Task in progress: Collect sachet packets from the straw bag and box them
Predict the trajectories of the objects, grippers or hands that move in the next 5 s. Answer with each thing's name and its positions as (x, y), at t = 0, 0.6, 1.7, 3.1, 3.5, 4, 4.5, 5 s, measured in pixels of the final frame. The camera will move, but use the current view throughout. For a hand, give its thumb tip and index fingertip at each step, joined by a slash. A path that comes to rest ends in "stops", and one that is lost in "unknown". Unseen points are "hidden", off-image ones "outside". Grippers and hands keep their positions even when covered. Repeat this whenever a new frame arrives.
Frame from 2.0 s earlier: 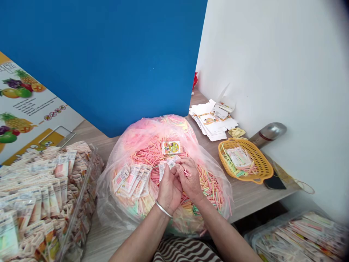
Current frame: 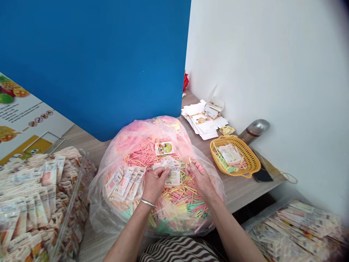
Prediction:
clear printed sachet: (173, 175) (177, 180) (173, 173) (138, 175) (125, 181) stops
clear printed sachet: hidden hidden hidden hidden (162, 174) (162, 174) (162, 174) (170, 172)
bunch of pink candy straws: (192, 167) (184, 167) hidden hidden hidden hidden hidden hidden
bunch of pink candy straws: hidden hidden hidden hidden (144, 158) (178, 166) (181, 174) (188, 166)
left hand: (170, 170)/(167, 179) (180, 177)/(175, 181) (172, 170)/(179, 169) (127, 171)/(126, 166) (132, 164)/(135, 159) (165, 164)/(165, 162) (167, 164)/(180, 167) (167, 166)/(165, 160)

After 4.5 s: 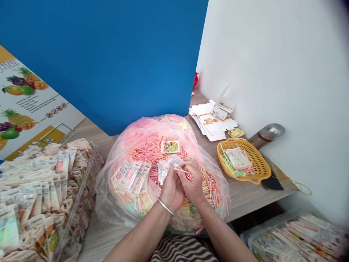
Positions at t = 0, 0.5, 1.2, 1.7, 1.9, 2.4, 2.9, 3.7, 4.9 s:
clear printed sachet: (166, 170) (175, 170) (185, 185) (185, 193) (180, 189) (181, 187) (182, 178) (125, 175) (136, 171)
bunch of pink candy straws: (186, 173) (194, 166) (199, 177) (196, 183) (201, 173) (191, 175) hidden hidden hidden
left hand: (173, 163)/(185, 166) (172, 165)/(170, 158) (183, 180)/(184, 180) (186, 187)/(182, 190) (185, 187)/(178, 189) (187, 187)/(180, 187) (182, 177)/(187, 180) (108, 173)/(119, 179) (129, 169)/(129, 162)
right hand: (178, 168)/(179, 172) (188, 164)/(191, 159) (187, 177)/(188, 182) (188, 183)/(194, 191) (199, 161)/(191, 167) (195, 158)/(181, 163) (183, 162)/(174, 170) (145, 158)/(142, 158) (145, 146)/(143, 146)

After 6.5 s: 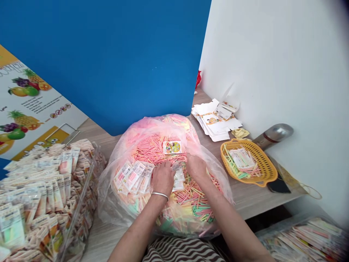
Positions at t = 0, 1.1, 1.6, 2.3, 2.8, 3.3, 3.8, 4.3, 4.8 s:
clear printed sachet: (178, 176) (178, 178) (180, 178) (122, 174) (136, 177) stops
clear printed sachet: hidden hidden hidden (171, 182) (171, 182) (171, 182) (173, 180) (175, 179) (177, 177)
bunch of pink candy straws: hidden hidden hidden hidden hidden hidden (184, 168) (191, 166) (192, 168)
left hand: (173, 171)/(171, 167) (182, 174)/(177, 179) (181, 169)/(186, 172) (114, 169)/(120, 174) (126, 166)/(130, 165) (155, 159)/(161, 154) (170, 161)/(178, 162) (178, 166)/(178, 168) (175, 184)/(176, 184)
right hand: (190, 160)/(188, 160) (198, 151)/(189, 155) (179, 157)/(172, 164) (161, 160)/(159, 153) (159, 155)/(158, 152) unknown

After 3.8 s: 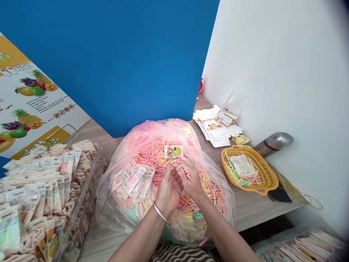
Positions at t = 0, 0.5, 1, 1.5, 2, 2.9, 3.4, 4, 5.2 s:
clear printed sachet: (174, 185) (176, 183) (178, 182) (184, 185) (182, 182) (181, 182) (181, 175) (134, 176) (132, 179)
bunch of pink candy straws: (187, 173) (193, 172) (193, 173) (194, 174) (191, 168) hidden hidden hidden hidden
left hand: (172, 165)/(180, 167) (180, 170)/(180, 173) (176, 189)/(177, 189) (184, 178)/(181, 182) (187, 181)/(182, 183) (182, 174)/(187, 178) (176, 173)/(182, 175) (132, 171)/(133, 171) (148, 167)/(150, 163)
right hand: (178, 168)/(173, 169) (185, 166)/(176, 165) (181, 169)/(185, 172) (189, 172)/(191, 179) (192, 154)/(181, 161) (180, 164)/(174, 171) (187, 174)/(186, 175) (163, 162)/(162, 163) (152, 165)/(156, 174)

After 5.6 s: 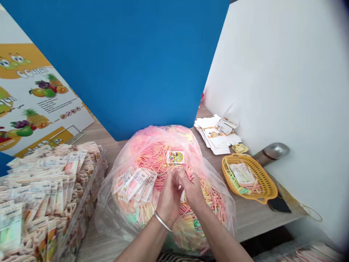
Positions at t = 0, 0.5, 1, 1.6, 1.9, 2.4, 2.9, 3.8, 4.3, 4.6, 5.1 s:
clear printed sachet: (173, 186) (173, 186) (179, 182) (181, 187) (182, 190) (185, 185) (185, 181) (144, 183) (133, 181) stops
bunch of pink candy straws: (189, 172) (194, 181) (208, 176) (195, 177) (206, 172) hidden hidden hidden hidden hidden hidden
bunch of pink candy straws: hidden hidden hidden hidden hidden hidden hidden hidden (161, 159) (181, 171) (191, 183)
left hand: (172, 170)/(181, 170) (187, 179)/(191, 178) (186, 190)/(184, 185) (180, 180)/(177, 186) (186, 183)/(178, 188) (190, 182)/(188, 187) (185, 178)/(190, 184) (138, 173)/(141, 172) (147, 170)/(148, 161) (165, 170)/(175, 165) (175, 172)/(186, 173)
right hand: (178, 171)/(180, 181) (186, 175)/(179, 173) (200, 169)/(193, 171) (188, 176)/(189, 182) (197, 166)/(191, 174) (188, 164)/(178, 173) (186, 175)/(182, 169) (147, 156)/(145, 152) (158, 160)/(158, 166) (173, 171)/(174, 177) (185, 176)/(180, 179)

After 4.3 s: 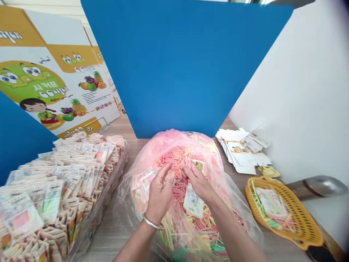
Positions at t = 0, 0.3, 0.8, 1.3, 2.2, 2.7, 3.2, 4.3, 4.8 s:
clear printed sachet: (194, 201) (194, 201) (196, 201) (198, 201) (204, 199) (207, 204) (208, 206) (207, 209) (212, 204)
bunch of pink candy straws: (186, 165) (207, 183) (219, 199) (222, 202) (237, 199) (229, 202) (223, 195) (217, 197) hidden
left hand: (173, 174)/(173, 164) (192, 178)/(200, 174) (200, 181)/(212, 186) (196, 196)/(192, 184) (200, 189)/(198, 196) (209, 198)/(202, 200) (215, 206)/(204, 203) (210, 202)/(205, 205) (214, 195)/(217, 201)
right hand: (184, 166)/(182, 172) (199, 181)/(198, 187) (212, 189)/(205, 191) (215, 196)/(215, 204) (228, 195)/(225, 198) (220, 194)/(218, 202) (229, 178)/(214, 182) (220, 180)/(209, 189) (216, 190)/(206, 185)

